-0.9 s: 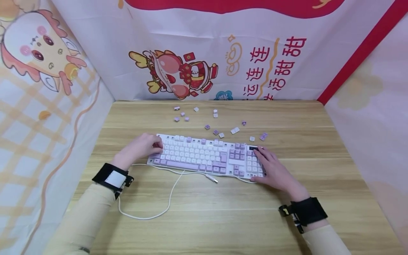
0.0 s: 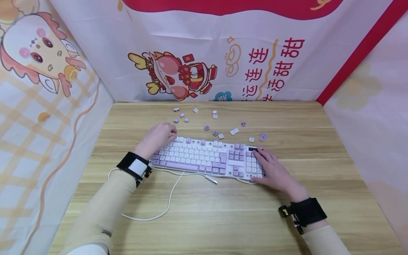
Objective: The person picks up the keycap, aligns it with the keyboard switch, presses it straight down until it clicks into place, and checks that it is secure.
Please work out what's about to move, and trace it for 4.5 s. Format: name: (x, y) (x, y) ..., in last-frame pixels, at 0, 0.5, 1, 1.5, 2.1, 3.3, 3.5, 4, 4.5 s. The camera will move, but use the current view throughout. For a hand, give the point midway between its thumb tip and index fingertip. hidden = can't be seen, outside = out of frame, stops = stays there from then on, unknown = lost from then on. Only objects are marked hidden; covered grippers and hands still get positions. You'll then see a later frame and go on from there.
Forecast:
small purple keycap: (176, 120) (176, 120) (176, 120) (178, 120) (177, 122) (161, 144) (161, 144) (155, 151) (149, 161)
left hand: (174, 136) (173, 123) (176, 119) (176, 120) (176, 124) (164, 142) (163, 144) (155, 152) (148, 160)

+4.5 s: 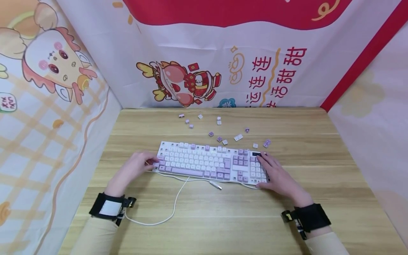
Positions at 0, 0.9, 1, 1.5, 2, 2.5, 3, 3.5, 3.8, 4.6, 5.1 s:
left hand: (154, 164) (155, 167) (155, 167) (155, 168) (153, 169) (154, 170) (155, 167) (166, 158) (176, 152) (189, 131) (190, 126)

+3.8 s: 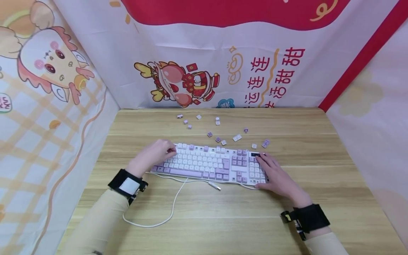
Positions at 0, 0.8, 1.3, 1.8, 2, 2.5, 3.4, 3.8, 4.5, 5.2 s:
small purple keycap: (189, 126) (189, 126) hidden hidden hidden (191, 130) (189, 130) (185, 131) (165, 135) (161, 142)
left hand: (174, 153) (188, 132) (188, 127) (189, 127) (188, 129) (190, 133) (190, 132) (186, 134) (163, 135) (160, 142)

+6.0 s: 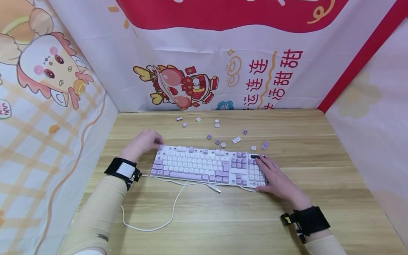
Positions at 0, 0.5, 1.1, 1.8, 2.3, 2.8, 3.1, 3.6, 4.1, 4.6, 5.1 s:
small pale purple keycap: (185, 125) (185, 125) (185, 125) (185, 125) (185, 125) (185, 125) (185, 125) (186, 127) (186, 130) (186, 130) (184, 134)
left hand: (160, 146) (160, 147) (159, 149) (160, 148) (165, 144) (176, 134) (181, 127) (183, 124) (185, 129) (186, 130) (183, 135)

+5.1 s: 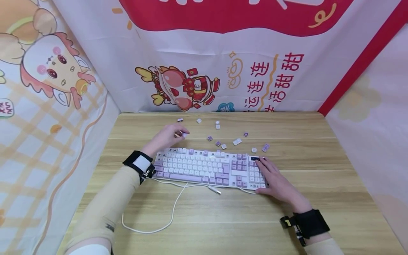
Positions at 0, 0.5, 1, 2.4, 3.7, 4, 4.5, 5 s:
small pale purple keycap: (185, 135) (180, 138) (172, 142) (158, 153) stops
left hand: (184, 136) (179, 139) (171, 143) (157, 153) stops

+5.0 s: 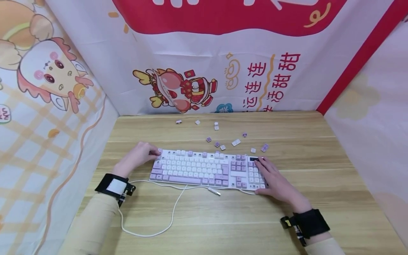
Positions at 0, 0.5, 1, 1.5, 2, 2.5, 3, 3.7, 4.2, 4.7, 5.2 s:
wider purple keycap: (178, 122) (178, 122) (178, 122) (178, 122) (178, 122) (179, 125) (180, 128) (178, 128) (177, 131) (167, 140) (159, 154)
left hand: (157, 156) (158, 153) (166, 147) (175, 130) (177, 122) (178, 123) (179, 128) (178, 128) (177, 133) (166, 140) (158, 154)

